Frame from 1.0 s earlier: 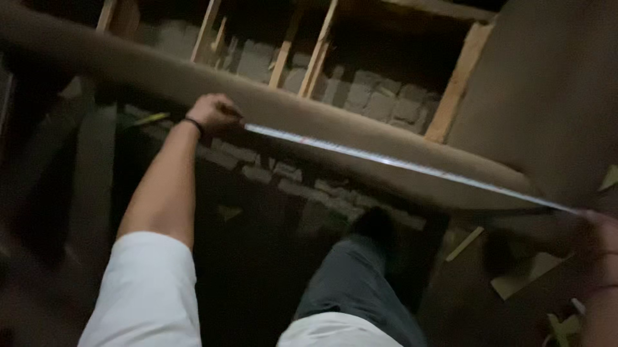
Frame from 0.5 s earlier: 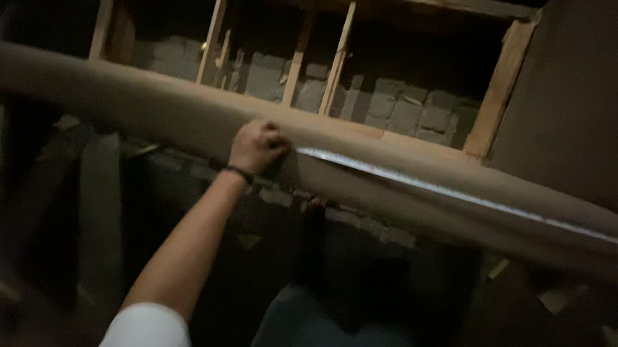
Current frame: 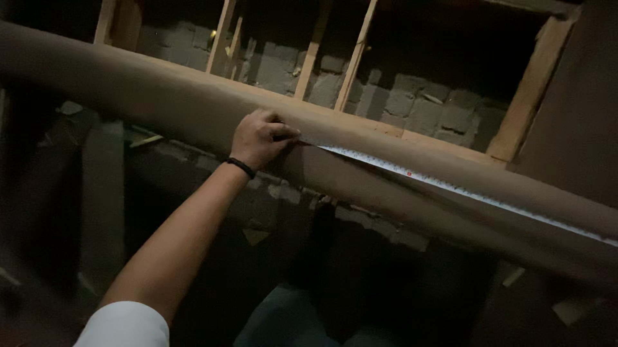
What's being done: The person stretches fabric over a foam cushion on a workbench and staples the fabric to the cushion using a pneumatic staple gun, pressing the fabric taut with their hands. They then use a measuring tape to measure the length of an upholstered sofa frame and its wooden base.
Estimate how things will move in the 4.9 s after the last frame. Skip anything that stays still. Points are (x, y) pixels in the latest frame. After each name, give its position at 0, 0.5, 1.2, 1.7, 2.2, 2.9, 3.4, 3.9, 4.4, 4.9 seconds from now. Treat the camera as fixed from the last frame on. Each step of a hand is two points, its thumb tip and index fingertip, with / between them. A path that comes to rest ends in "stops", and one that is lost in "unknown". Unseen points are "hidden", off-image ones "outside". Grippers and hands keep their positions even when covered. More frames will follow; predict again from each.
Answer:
metal measuring tape: (444, 187) (438, 188) (407, 179) (404, 182) (400, 183) (431, 184) (235, 58) outside outside outside
left hand: (291, 137)/(291, 132) (297, 135)/(295, 131) (309, 143)/(307, 138) (311, 147)/(311, 142) (312, 149)/(312, 145) (290, 156)/(292, 153) (124, 180)/(131, 176) outside outside outside

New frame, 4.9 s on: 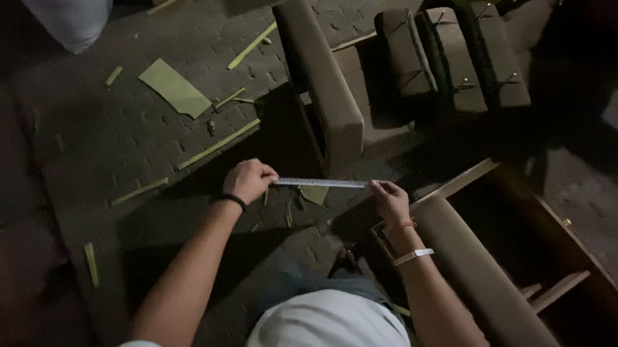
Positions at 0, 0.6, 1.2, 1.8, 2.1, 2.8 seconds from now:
metal measuring tape: (321, 182) (318, 128) (317, 113) (311, 109) (310, 123) (318, 121)
left hand: (275, 178)/(274, 176) (303, 93)/(304, 94) (282, 41)/(286, 41) (286, 46)/(288, 47) (285, 46)/(288, 45) (302, 81)/(303, 79)
right hand: (374, 181)/(370, 181) (339, 159)/(341, 165) (352, 189)/(353, 196) unknown

